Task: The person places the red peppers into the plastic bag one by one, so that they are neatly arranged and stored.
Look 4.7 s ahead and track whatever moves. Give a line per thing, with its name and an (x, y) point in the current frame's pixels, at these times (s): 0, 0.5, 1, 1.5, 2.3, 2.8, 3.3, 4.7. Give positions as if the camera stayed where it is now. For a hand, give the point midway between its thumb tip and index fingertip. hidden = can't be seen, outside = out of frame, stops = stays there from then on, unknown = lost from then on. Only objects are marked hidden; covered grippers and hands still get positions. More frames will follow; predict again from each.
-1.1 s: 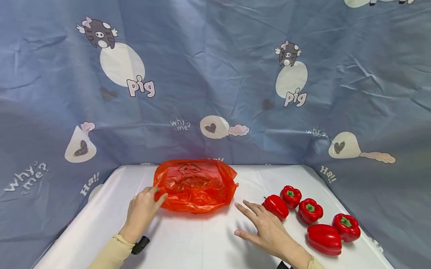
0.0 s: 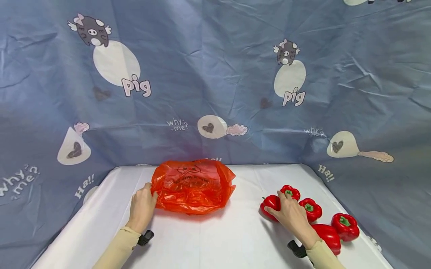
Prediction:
red plastic bag: (193, 187) (194, 187) (196, 189) (195, 190) (200, 192) (229, 209) (232, 210) (223, 202)
red bell pepper: (273, 208) (271, 208) (270, 211) (263, 205) (247, 201) (246, 201) (231, 200) (203, 202)
left hand: (150, 190) (154, 191) (156, 196) (154, 196) (162, 205) (188, 216) (186, 216) (177, 212)
right hand: (268, 200) (266, 207) (267, 210) (259, 205) (244, 200) (243, 201) (227, 200) (200, 199)

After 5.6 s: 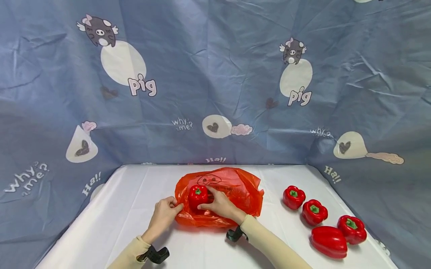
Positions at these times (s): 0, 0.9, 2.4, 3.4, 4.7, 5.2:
red bell pepper: (199, 199) (201, 200) (203, 207) stops
right hand: (198, 195) (200, 195) (255, 206) (290, 186) (289, 186) (288, 194)

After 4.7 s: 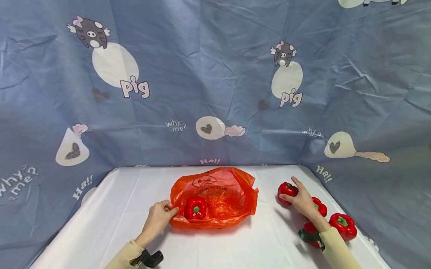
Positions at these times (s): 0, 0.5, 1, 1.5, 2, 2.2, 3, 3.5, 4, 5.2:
red bell pepper: (288, 194) (286, 198) (285, 197) (282, 198) (278, 197) (275, 195) (264, 195) (247, 205) (234, 202) (214, 190)
right hand: (282, 186) (281, 194) (282, 198) (278, 198) (274, 196) (272, 193) (260, 195) (243, 204) (230, 201) (209, 190)

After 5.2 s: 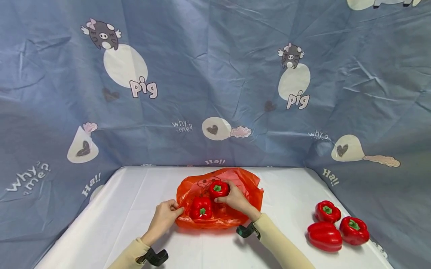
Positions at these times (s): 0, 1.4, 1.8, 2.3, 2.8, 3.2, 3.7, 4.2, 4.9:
right hand: (214, 190) (216, 190) (218, 189) (215, 197) (214, 211) (218, 213) (228, 216) (259, 217) (318, 217)

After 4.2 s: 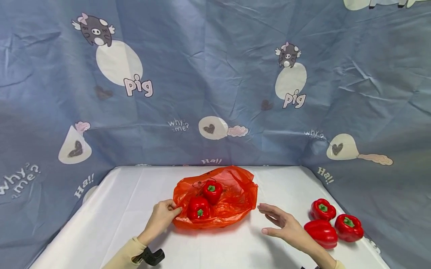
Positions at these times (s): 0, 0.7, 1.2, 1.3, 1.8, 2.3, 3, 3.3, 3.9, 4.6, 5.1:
red bell pepper: (321, 234) (321, 234) (321, 234) (321, 234) (326, 234) (319, 233) (313, 229) (315, 228) (308, 225) (280, 216) (248, 213)
right hand: (256, 217) (314, 215) (329, 227) (328, 228) (323, 231) (318, 233) (313, 227) (312, 223) (304, 220) (276, 211) (243, 207)

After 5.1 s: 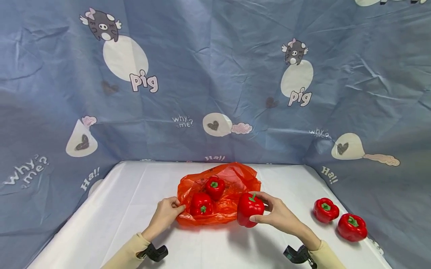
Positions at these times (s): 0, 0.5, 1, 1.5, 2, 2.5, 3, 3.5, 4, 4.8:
red bell pepper: (251, 210) (236, 194) (235, 187) (236, 186) (236, 186) (236, 184) stops
right hand: (245, 204) (229, 190) (230, 184) (232, 183) (232, 184) (234, 184) (234, 182) (235, 183) (231, 185) (222, 196)

